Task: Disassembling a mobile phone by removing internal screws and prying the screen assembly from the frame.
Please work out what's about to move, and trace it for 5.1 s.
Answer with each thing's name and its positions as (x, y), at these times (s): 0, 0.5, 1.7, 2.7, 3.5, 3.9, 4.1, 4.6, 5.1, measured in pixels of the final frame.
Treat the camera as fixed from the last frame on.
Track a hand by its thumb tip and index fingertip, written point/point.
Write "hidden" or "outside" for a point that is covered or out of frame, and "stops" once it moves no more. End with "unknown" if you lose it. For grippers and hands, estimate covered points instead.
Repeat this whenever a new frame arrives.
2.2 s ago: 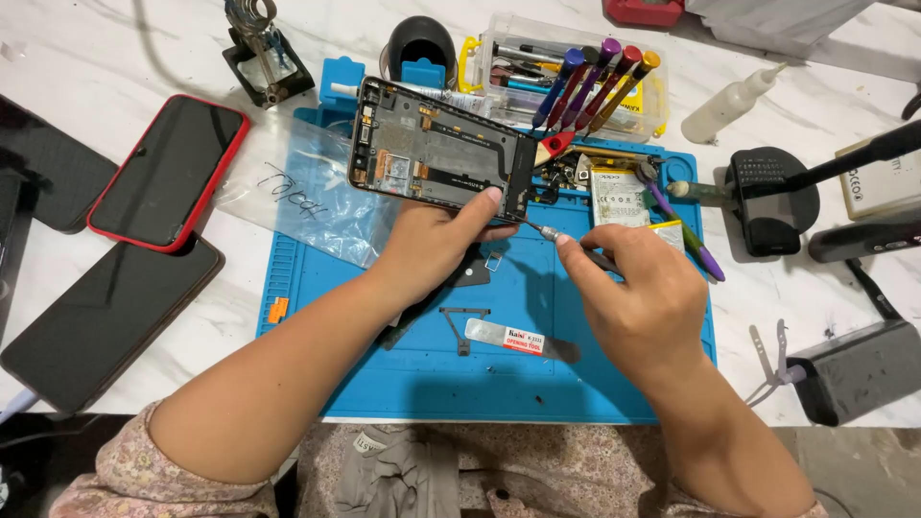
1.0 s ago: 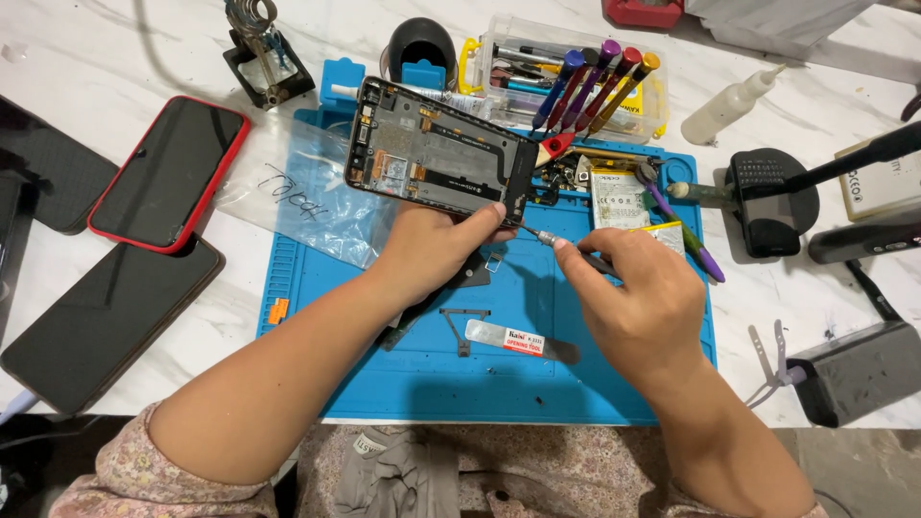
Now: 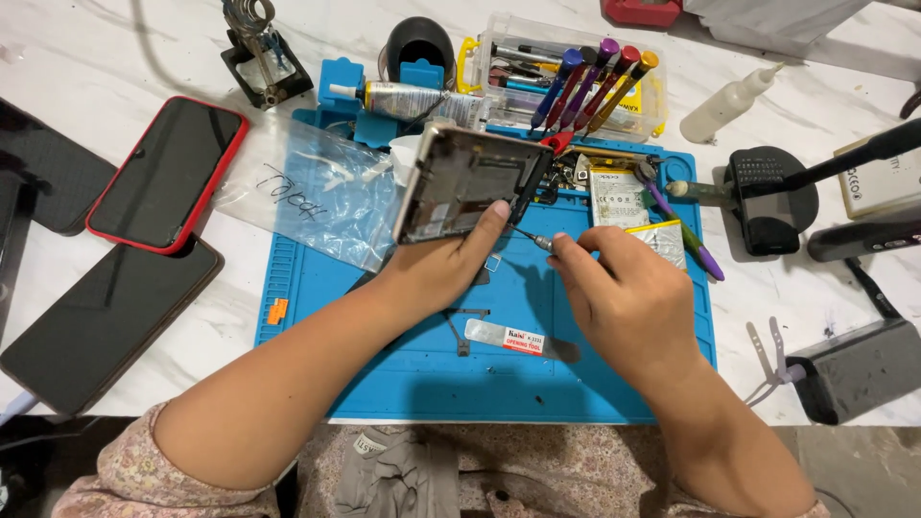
opened phone frame: (469, 181) (449, 160) stops
left hand: (527, 192)/(508, 206) (500, 212)/(497, 191) (508, 233)/(502, 228) (512, 221)/(512, 211) (503, 229)/(502, 221) (505, 233)/(504, 224) (517, 236)/(516, 229) (506, 235)/(505, 229) (505, 214)/(510, 198)
right hand: (568, 245)/(563, 247) (576, 235)/(572, 231) stops

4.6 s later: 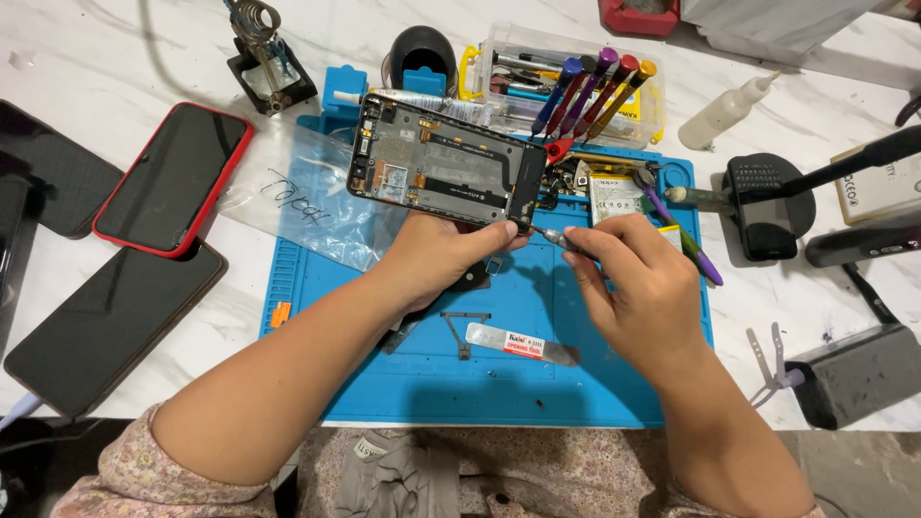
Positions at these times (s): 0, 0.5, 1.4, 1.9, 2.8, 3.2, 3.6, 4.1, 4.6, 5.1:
left hand: (506, 237)/(506, 231) (506, 216)/(511, 201) (509, 213)/(517, 199) (511, 216)/(515, 201) (501, 226)/(500, 204) (502, 218)/(501, 203) (510, 213)/(511, 201) (536, 192)/(512, 207) (524, 202)/(509, 212) (518, 213)/(515, 229)

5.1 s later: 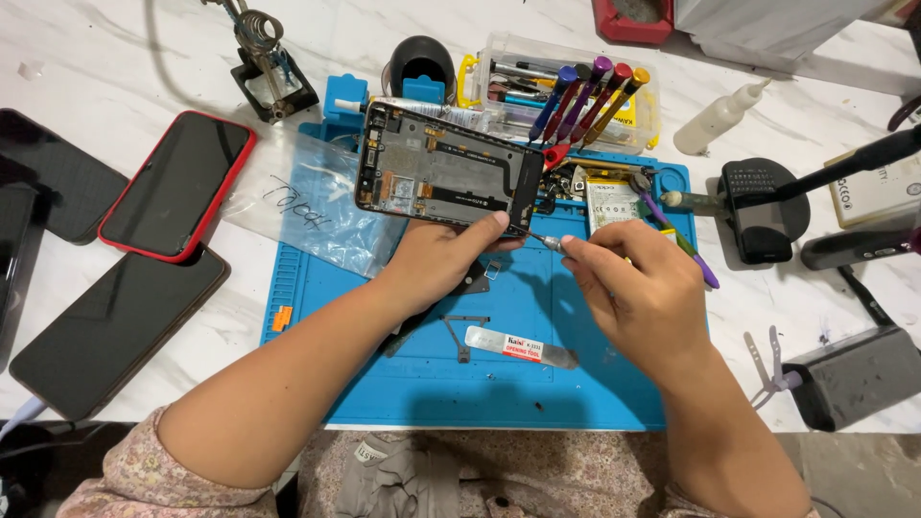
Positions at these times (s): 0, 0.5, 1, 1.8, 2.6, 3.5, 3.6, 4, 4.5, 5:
opened phone frame: (448, 167) (449, 166) (448, 166) (469, 191) (478, 205) (477, 210) (476, 210) (478, 203) (476, 185) (446, 132)
silver precision screwdriver: (566, 250) (565, 250) (565, 250) (561, 253) (556, 259) (550, 257) (553, 263) (545, 257) (535, 255) (532, 259)
left hand: (515, 217)/(512, 233) (501, 221)/(498, 240) (515, 217)/(516, 232) (534, 199)/(503, 215) (522, 207)/(510, 204) (504, 226)/(509, 232) (504, 219)/(513, 219) (492, 222)/(501, 209) (495, 214)/(492, 197) (431, 186)/(423, 88)
right hand: (575, 246)/(568, 245) (579, 245)/(573, 247) (581, 243)/(576, 255) (577, 244)/(562, 255) (563, 266)/(564, 260) (551, 263)/(562, 264) (538, 272)/(560, 252) (540, 266)/(555, 259) (530, 260)/(541, 260) (528, 266)/(541, 255)

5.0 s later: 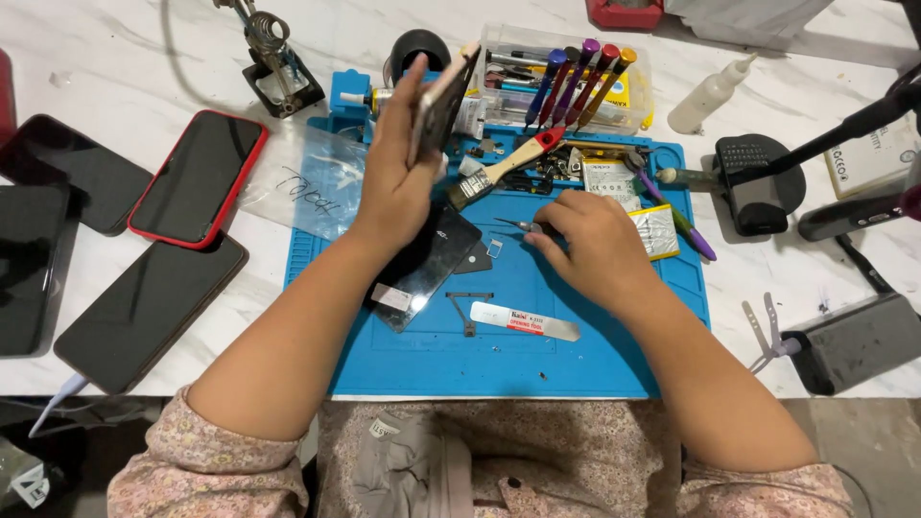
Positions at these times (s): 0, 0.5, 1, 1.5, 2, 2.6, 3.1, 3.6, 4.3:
opened phone frame: (443, 108) (402, 126) (376, 110) (467, 166) (485, 174) (495, 191) (432, 137) (429, 132) (450, 151)
black phone back cover: (426, 265) (371, 283) (336, 298) (446, 221) (480, 201) (522, 188) (464, 127) (477, 118) (492, 135)
flat metal opening tool with red label: (525, 321) (525, 321) (525, 321) (525, 321) (525, 321) (525, 321) (514, 318) (519, 265) (573, 193)
left hand: (432, 162)/(420, 66) (374, 102)/(424, 102) (338, 86)/(406, 79) (438, 121)/(504, 161) (487, 160)/(531, 219) (506, 206)/(522, 206) (451, 147)/(470, 121) (455, 142)/(472, 116) (467, 170)/(496, 141)
right hand: (528, 238)/(540, 228) (462, 261)/(469, 212) (439, 269)/(450, 194) (554, 176)/(562, 143) (526, 179)/(535, 143) (553, 158)/(565, 149) (530, 330)/(529, 290) (514, 276)/(509, 281) (532, 202)/(540, 190)

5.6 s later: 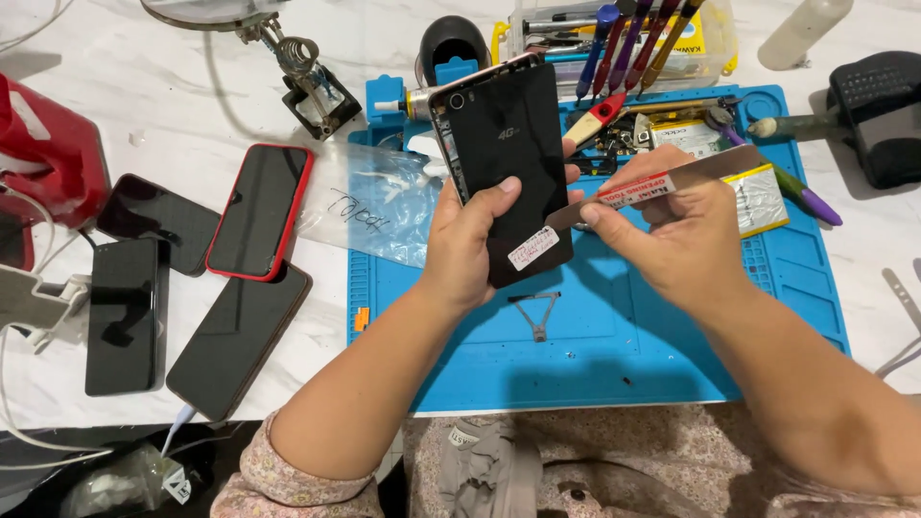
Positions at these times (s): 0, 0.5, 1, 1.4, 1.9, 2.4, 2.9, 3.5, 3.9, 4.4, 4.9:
flat metal opening tool with red label: (649, 186) (640, 188) (613, 191) (668, 159) (639, 200) (646, 210) (633, 205) (622, 207) (648, 201) (642, 206) (641, 208)
left hand: (516, 184)/(541, 136) (513, 187)/(535, 141) (524, 187)/(544, 141) (491, 165)/(546, 130) (504, 171)/(550, 137) (472, 157)/(552, 145) (470, 157)/(565, 152) (475, 158)/(568, 155) (455, 153)/(552, 140) (470, 166)/(569, 157) (446, 162)/(544, 146)
right hand: (589, 210)/(605, 197) (580, 207)/(596, 193) (568, 215)/(579, 212) (634, 177)/(620, 160) (572, 221)/(575, 206) (570, 222)/(573, 222) (568, 223)/(563, 216) (566, 224)/(557, 215) (576, 216)/(583, 198) (575, 224)/(590, 213) (573, 217)/(586, 210)

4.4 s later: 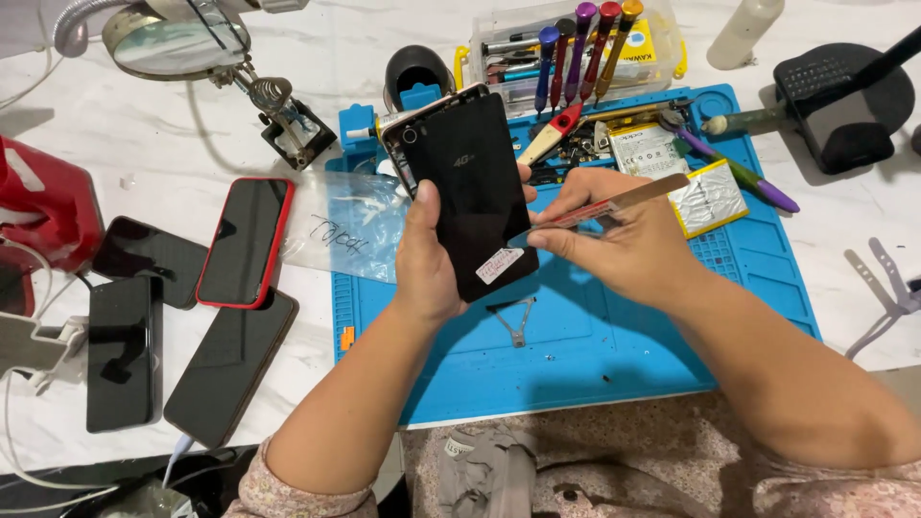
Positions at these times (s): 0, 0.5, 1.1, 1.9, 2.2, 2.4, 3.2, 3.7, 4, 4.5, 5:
opened phone frame: (453, 184) (439, 184) (423, 172) (426, 182) (428, 174) (423, 165) (462, 178) (463, 179) (454, 176) (463, 176) (466, 181)
black phone back cover: (468, 197) (453, 193) (439, 182) (438, 191) (441, 183) (435, 172) (469, 187) (470, 187) (461, 186) (470, 186) (473, 190)
flat metal opening tool with red label: (597, 209) (597, 211) (599, 197) (584, 205) (586, 199) (612, 179) (542, 246) (527, 223) (536, 230) (518, 237) (512, 242)
left hand: (427, 183)/(522, 168) (404, 181)/(498, 159) (391, 175)/(475, 140) (389, 188)/(483, 156) (390, 171)/(477, 144) (388, 158)/(465, 134) (447, 142)/(503, 157) (450, 156)/(502, 165) (444, 152)/(495, 157) (450, 159)/(493, 157) (454, 165)/(497, 158)
right hand: (533, 230)/(546, 219) (532, 224)/(543, 217) (529, 215)/(546, 205) (522, 215)/(547, 214) (522, 217)/(536, 212) (541, 196)/(556, 184) (536, 250)/(511, 251) (528, 232)/(525, 225) (559, 257)/(543, 229) (527, 234)/(538, 247) (517, 240)/(536, 263)

